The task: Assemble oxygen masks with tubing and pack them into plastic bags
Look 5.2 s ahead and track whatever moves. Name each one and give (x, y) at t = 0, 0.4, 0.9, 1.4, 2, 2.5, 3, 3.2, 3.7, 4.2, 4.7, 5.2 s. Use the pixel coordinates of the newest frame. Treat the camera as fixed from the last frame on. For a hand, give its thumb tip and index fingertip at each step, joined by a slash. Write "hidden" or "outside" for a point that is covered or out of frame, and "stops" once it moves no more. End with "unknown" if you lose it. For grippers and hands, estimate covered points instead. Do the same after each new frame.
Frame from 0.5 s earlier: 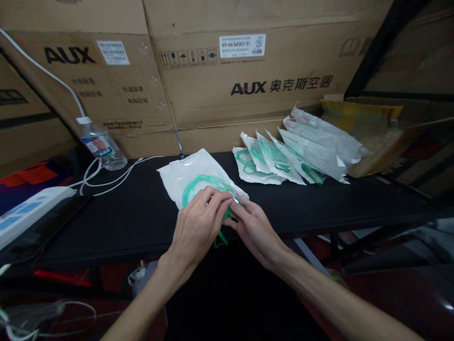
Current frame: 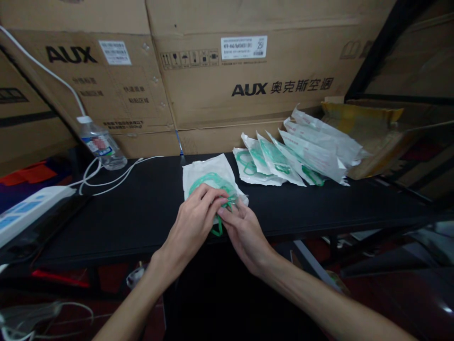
white plastic bag with green oxygen mask and tubing: (211, 188) (217, 188) (216, 186) (203, 181) (206, 187) (207, 182) (217, 178) (216, 179) (221, 181) (220, 181) (210, 177) (215, 178)
left hand: (223, 200)/(228, 199) (234, 220)/(240, 222) (183, 178)/(184, 176) (184, 176)/(194, 171) (192, 182)/(198, 179) (202, 176)/(201, 172) (210, 176)/(207, 177) (208, 176)/(206, 174) (211, 176)/(213, 175) (213, 168)/(215, 169) (212, 176)/(205, 169) (213, 176)/(208, 169)
right hand: (218, 208)/(224, 192) (220, 192)/(220, 193) (219, 179)/(222, 179) (205, 206)/(205, 202) (205, 184)/(200, 195) (220, 199)/(214, 193) (209, 193)/(201, 198) (211, 193)/(203, 200) (213, 188)/(207, 190) (190, 184)/(192, 173) (226, 201)/(215, 201) (209, 199)/(201, 195)

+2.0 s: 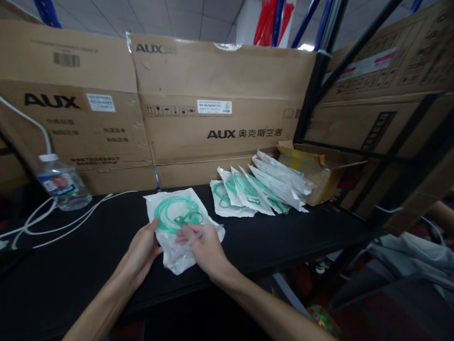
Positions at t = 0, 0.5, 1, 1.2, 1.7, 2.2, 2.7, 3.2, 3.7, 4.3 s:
white plastic bag with green oxygen mask and tubing: (181, 225) (181, 221) (192, 215) (191, 216) (197, 217) (195, 218) (185, 214) (190, 215) (188, 216) (215, 197)
left hand: (166, 221)/(173, 217) (177, 214)/(177, 209) (185, 213)/(183, 214) (184, 213)/(182, 211) (187, 213)/(189, 211) (188, 206)/(191, 205) (188, 214)/(182, 205) (189, 213)/(184, 205) (184, 214)/(180, 205) (221, 188)/(219, 185)
right hand: (179, 224)/(173, 236) (193, 240)/(187, 234) (183, 233)/(174, 239) (185, 233)/(177, 242) (189, 226)/(182, 229) (163, 224)/(167, 212) (200, 241)/(188, 242) (183, 240)/(175, 235) (236, 212)/(227, 213) (234, 205)/(230, 203)

